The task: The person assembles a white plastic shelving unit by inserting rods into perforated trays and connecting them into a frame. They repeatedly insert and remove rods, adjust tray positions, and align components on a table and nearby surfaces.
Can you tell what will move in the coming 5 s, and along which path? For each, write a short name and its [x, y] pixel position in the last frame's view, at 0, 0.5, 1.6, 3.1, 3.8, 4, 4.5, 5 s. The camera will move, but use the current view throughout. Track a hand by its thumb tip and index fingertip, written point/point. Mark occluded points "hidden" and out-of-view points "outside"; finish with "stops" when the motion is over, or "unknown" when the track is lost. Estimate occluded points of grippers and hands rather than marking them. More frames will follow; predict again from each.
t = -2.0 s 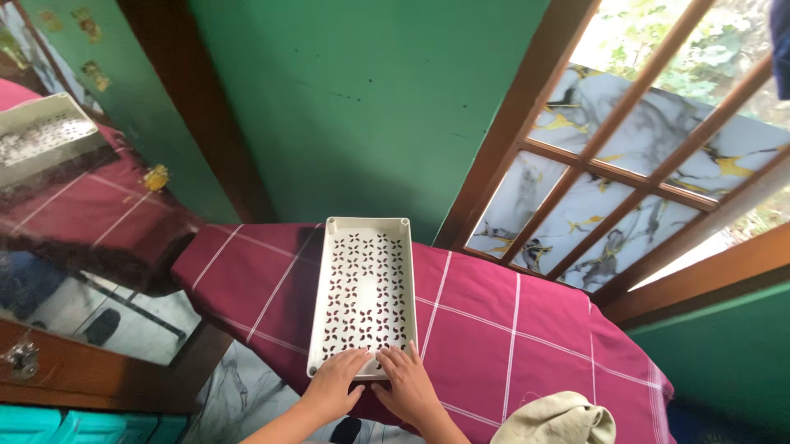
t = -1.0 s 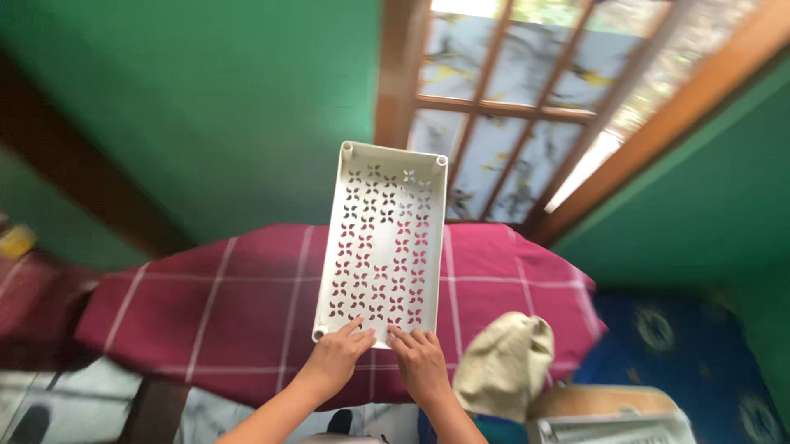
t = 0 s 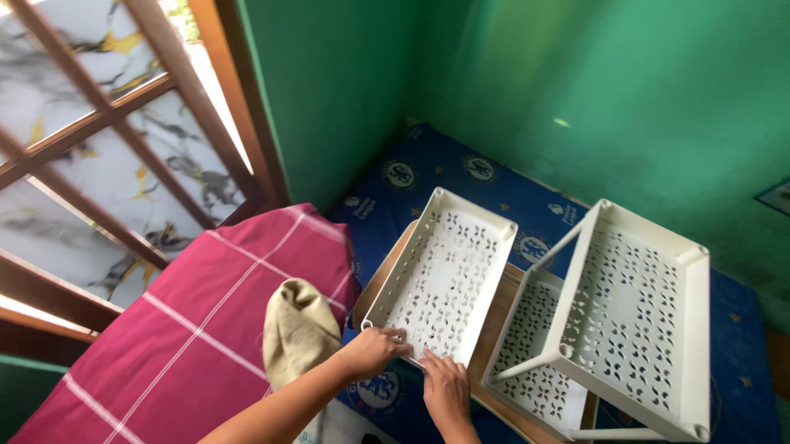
white perforated plastic tray: [442, 279] [440, 283] [439, 287] [332, 331] stops
white two-tier plastic rack: [599, 327] [599, 327] [599, 327] [605, 314] [630, 204] [517, 161] [135, 190] outside
white plastic rod: [521, 368] [521, 368] [521, 368] hidden hidden hidden hidden outside
white plastic rod: [559, 245] [559, 245] [559, 245] hidden [533, 64] [413, 21] outside outside
left hand: [385, 354]/[408, 353] [393, 348]/[409, 349] [399, 361]/[410, 343] [533, 354]/[555, 327] [503, 342]/[554, 310] [419, 325]/[476, 297] [179, 352]/[161, 330] [76, 433]/[13, 382]
right hand: [429, 374]/[422, 362] [427, 368]/[421, 358] [418, 371]/[421, 346] [573, 376]/[590, 365] [582, 359]/[611, 361] [506, 322]/[536, 329] [254, 326]/[289, 298] [144, 402]/[155, 370]

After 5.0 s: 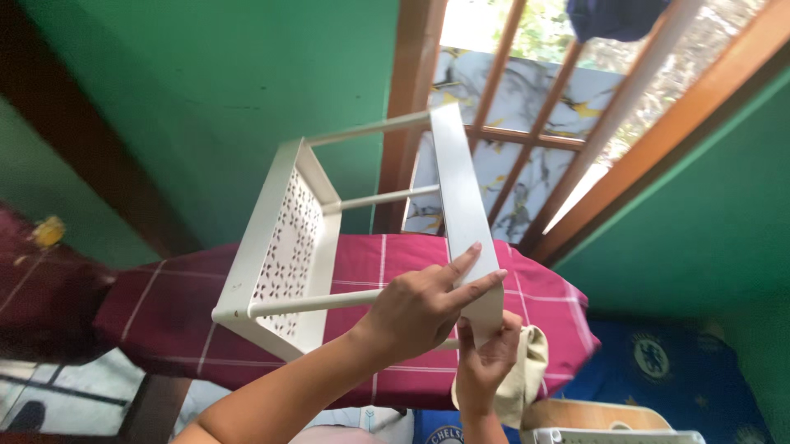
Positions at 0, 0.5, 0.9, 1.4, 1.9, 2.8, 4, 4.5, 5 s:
white two-tier plastic rack: [370, 241] [369, 267] [363, 271] [365, 271] [365, 269] [365, 272] [365, 274] stops
white plastic rod: [327, 302] [352, 302] [351, 317] [353, 330] [355, 333] [354, 337] [377, 337] [379, 340] [381, 342]
white plastic rod: [368, 128] [372, 176] [371, 180] [374, 181] [375, 180] [375, 183] stops
white plastic rod: hidden [383, 361] [364, 363] [362, 363] [362, 362] [363, 364] [371, 365] [380, 368] [380, 368]
left hand: [464, 312]/[503, 272] [450, 328]/[485, 292] [437, 341]/[463, 308] [430, 345]/[426, 330] [435, 345]/[424, 336] [441, 352]/[420, 343] [302, 346]/[297, 317] [278, 343]/[283, 310] [278, 348]/[284, 313]
right hand: [462, 323]/[486, 316] [451, 336]/[465, 329] [436, 346]/[449, 336] [434, 350]/[438, 308] [438, 343]/[431, 301] [442, 343]/[435, 302] [315, 354]/[308, 325] [284, 344]/[287, 324] [281, 341]/[287, 330]

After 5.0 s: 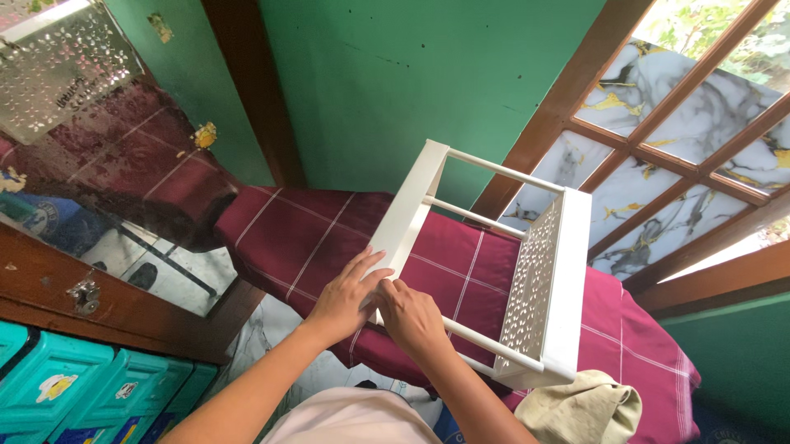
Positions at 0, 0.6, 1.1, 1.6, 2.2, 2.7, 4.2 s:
white plastic rod: [467, 333] [443, 346] [455, 296] [505, 278] outside outside outside
left hand: [373, 302]/[390, 273] [382, 299]/[391, 268] [436, 346]/[440, 300] [495, 349]/[497, 296] outside outside outside
right hand: [378, 297]/[386, 289] [393, 296]/[392, 286] [479, 264]/[470, 241] [483, 368]/[512, 339] outside outside outside

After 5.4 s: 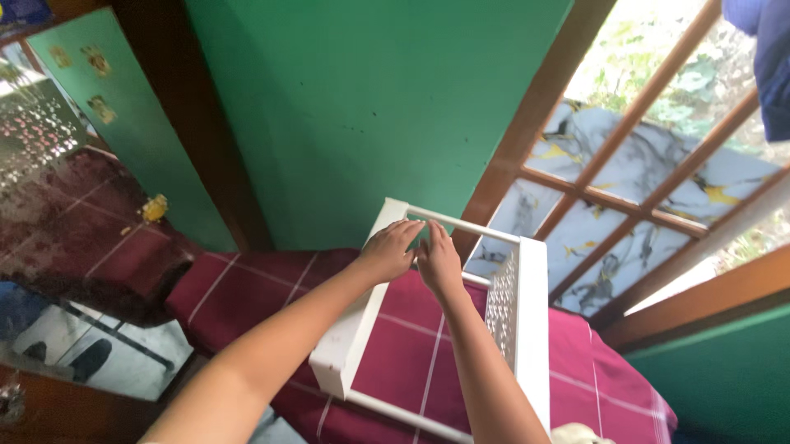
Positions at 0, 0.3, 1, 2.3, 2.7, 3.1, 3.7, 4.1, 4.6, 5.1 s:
white two-tier plastic rack: [434, 323] [432, 327] [440, 325] [427, 350] [436, 353] [436, 348] [445, 359] [453, 355] [450, 344] [439, 333]
white plastic rod: [463, 226] [464, 236] [490, 246] [481, 294] [479, 295] [462, 283] [469, 276] [472, 279] [461, 260] [462, 260]
white plastic rod: [410, 417] [408, 414] [401, 405] [397, 404] [395, 403] [400, 399] [422, 409] [429, 409] [428, 402] [417, 401]
left hand: [414, 251]/[421, 222] [402, 233]/[404, 207] [404, 219]/[413, 194] [361, 258]/[358, 229] [363, 261]/[345, 228] [407, 281]/[404, 244] [564, 352]/[576, 321] [595, 352]/[592, 329] [577, 329]/[573, 304] [545, 273]/[553, 256]
right hand: [422, 244]/[432, 221] [410, 233]/[416, 215] [427, 218]/[420, 197] [369, 259]/[387, 247] [377, 257]/[392, 250] [443, 295]/[464, 267] [562, 356]/[604, 321] [579, 355]/[605, 327] [573, 334]/[592, 304] [556, 274]/[570, 245]

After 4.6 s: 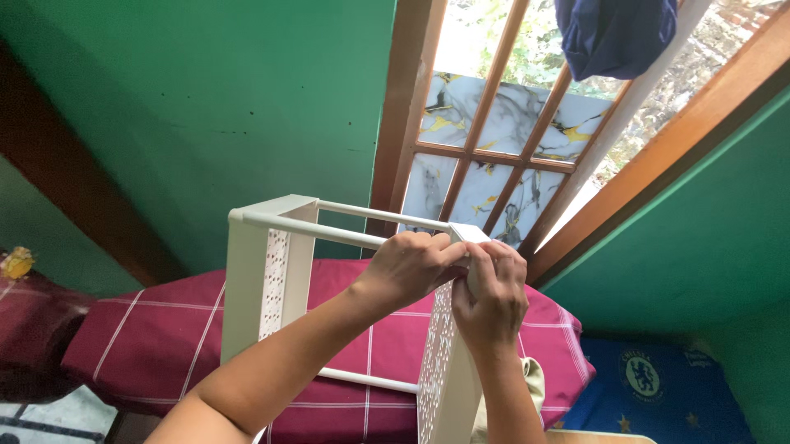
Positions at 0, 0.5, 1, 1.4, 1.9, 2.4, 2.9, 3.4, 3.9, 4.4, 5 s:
white plastic rod: [352, 237] [363, 236] [401, 265] [428, 286] [550, 349] outside outside outside outside outside hidden
white plastic rod: [364, 379] [360, 381] [348, 411] [351, 414] [341, 417] [341, 417] [341, 417] [341, 417] [341, 417] [341, 417] [333, 411]
left hand: [466, 270]/[459, 249] [441, 230]/[445, 213] [461, 238]/[459, 232] [472, 219]/[474, 230] [569, 298]/[581, 275] outside outside outside outside outside [316, 414]/[321, 405]
right hand: [463, 275]/[470, 244] [451, 228]/[455, 199] [454, 247]/[459, 237] [463, 257]/[463, 244] [531, 357]/[553, 336] outside outside outside outside [504, 427]/[505, 396] [365, 442]/[356, 407]

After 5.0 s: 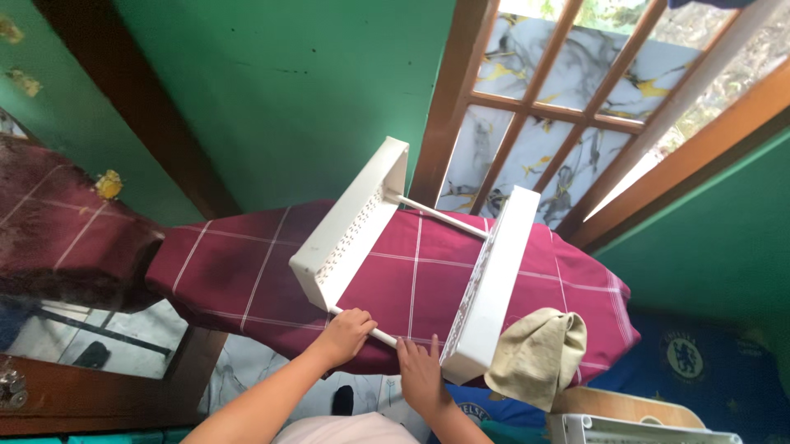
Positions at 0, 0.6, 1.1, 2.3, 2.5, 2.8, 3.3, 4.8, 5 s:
white two-tier plastic rack: [420, 265] [420, 270] [431, 215] [436, 214] [435, 213] [433, 207] [423, 223] [421, 221] [414, 219]
white plastic rod: [383, 337] [399, 346] [430, 242] [432, 212] [431, 210] [444, 209] [440, 217] [402, 217] [398, 216]
left hand: [367, 337]/[372, 330] [383, 354]/[385, 337] [419, 253]/[413, 242] [533, 248]/[520, 230] [520, 244]/[505, 226] [436, 220]/[438, 198] [334, 213]/[335, 177] [338, 213]/[337, 182] [351, 214]/[345, 182]
right hand: [410, 367]/[403, 336] [424, 365]/[424, 345] [459, 260]/[464, 243] [537, 244]/[542, 200] [520, 240]/[538, 198] [462, 233]/[472, 200] [339, 218]/[344, 194] [338, 205]/[352, 199] [400, 174]/[374, 180]

